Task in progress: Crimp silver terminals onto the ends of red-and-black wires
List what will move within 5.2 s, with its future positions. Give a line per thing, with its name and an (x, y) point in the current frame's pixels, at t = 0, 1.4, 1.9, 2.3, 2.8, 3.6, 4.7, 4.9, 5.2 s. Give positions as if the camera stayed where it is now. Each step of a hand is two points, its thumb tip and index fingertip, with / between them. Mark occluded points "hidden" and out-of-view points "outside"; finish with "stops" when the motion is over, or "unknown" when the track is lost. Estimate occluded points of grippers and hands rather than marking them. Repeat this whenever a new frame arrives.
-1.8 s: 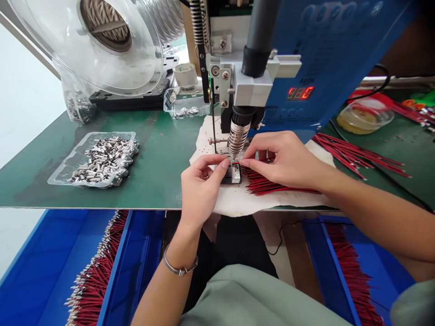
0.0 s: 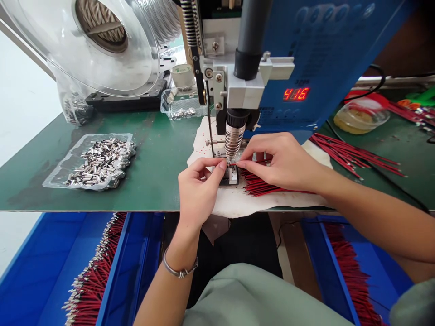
left hand: (227, 163)/(224, 164) (226, 164)/(225, 163) (227, 164)/(225, 163) (226, 164)/(225, 163) (226, 164)/(225, 163) (225, 165)/(224, 166) (227, 166)/(225, 168) (228, 166)/(225, 168) (211, 161)/(211, 170)

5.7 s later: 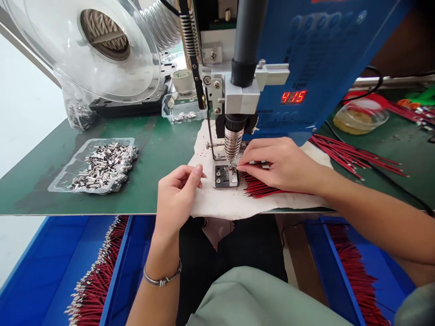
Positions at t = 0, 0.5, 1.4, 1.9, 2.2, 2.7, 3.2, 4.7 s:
red-and-black wire: (259, 164) (260, 164) (261, 161) (261, 162) (262, 162) (242, 210) (251, 224) (202, 215)
silver terminal: (230, 168) (231, 167) (231, 167) (231, 167) (231, 166) (224, 189) (234, 179) (197, 168)
left hand: (202, 168)/(203, 183) (202, 168)/(203, 183) (202, 167)/(203, 182) (202, 166)/(203, 182) (197, 177)/(202, 190) (253, 210)/(257, 233) (249, 210)/(262, 220) (202, 197)/(207, 216)
right hand: (242, 167)/(239, 171) (242, 166)/(239, 169) (242, 165)/(239, 169) (243, 166)/(239, 170) (245, 168)/(243, 172) (241, 204)/(239, 209) (318, 196)/(331, 179) (373, 191)/(385, 178)

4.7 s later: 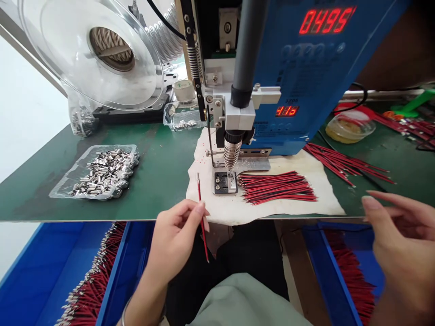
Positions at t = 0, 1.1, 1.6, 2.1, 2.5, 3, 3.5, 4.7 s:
red-and-black wire: (203, 222) (171, 177) (151, 180) stops
silver terminal: (198, 177) (178, 147) (158, 152) stops
red-and-black wire: hidden hidden hidden hidden (268, 177) (264, 163) (260, 168) (255, 171)
silver terminal: hidden hidden hidden hidden hidden (194, 175) (213, 164) (224, 171)
left hand: (202, 205)/(206, 223) (176, 162)/(167, 179) (160, 165)/(144, 176) (123, 171)/(113, 171) (124, 169)/(110, 172) (195, 178)/(188, 179) (214, 168)/(213, 166) (223, 173)/(222, 174)
right hand: (359, 200)/(369, 187) (309, 174)/(304, 176) (304, 178)/(302, 177) (261, 181)/(251, 181) (260, 177)/(255, 185) (252, 168)/(248, 173) (245, 173)/(243, 177) (238, 175)/(235, 177)

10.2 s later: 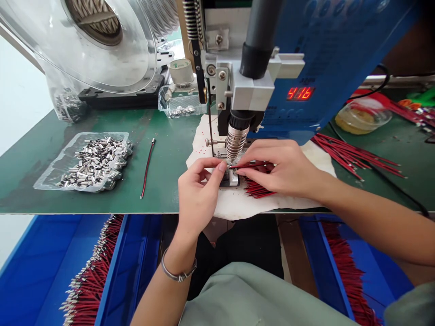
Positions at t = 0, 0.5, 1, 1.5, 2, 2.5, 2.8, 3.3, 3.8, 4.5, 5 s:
left hand: (227, 164)/(225, 166) (229, 166)/(226, 167) (229, 167)/(227, 168) (228, 165)/(225, 167) (213, 158)/(218, 177) (215, 158)/(218, 182) stops

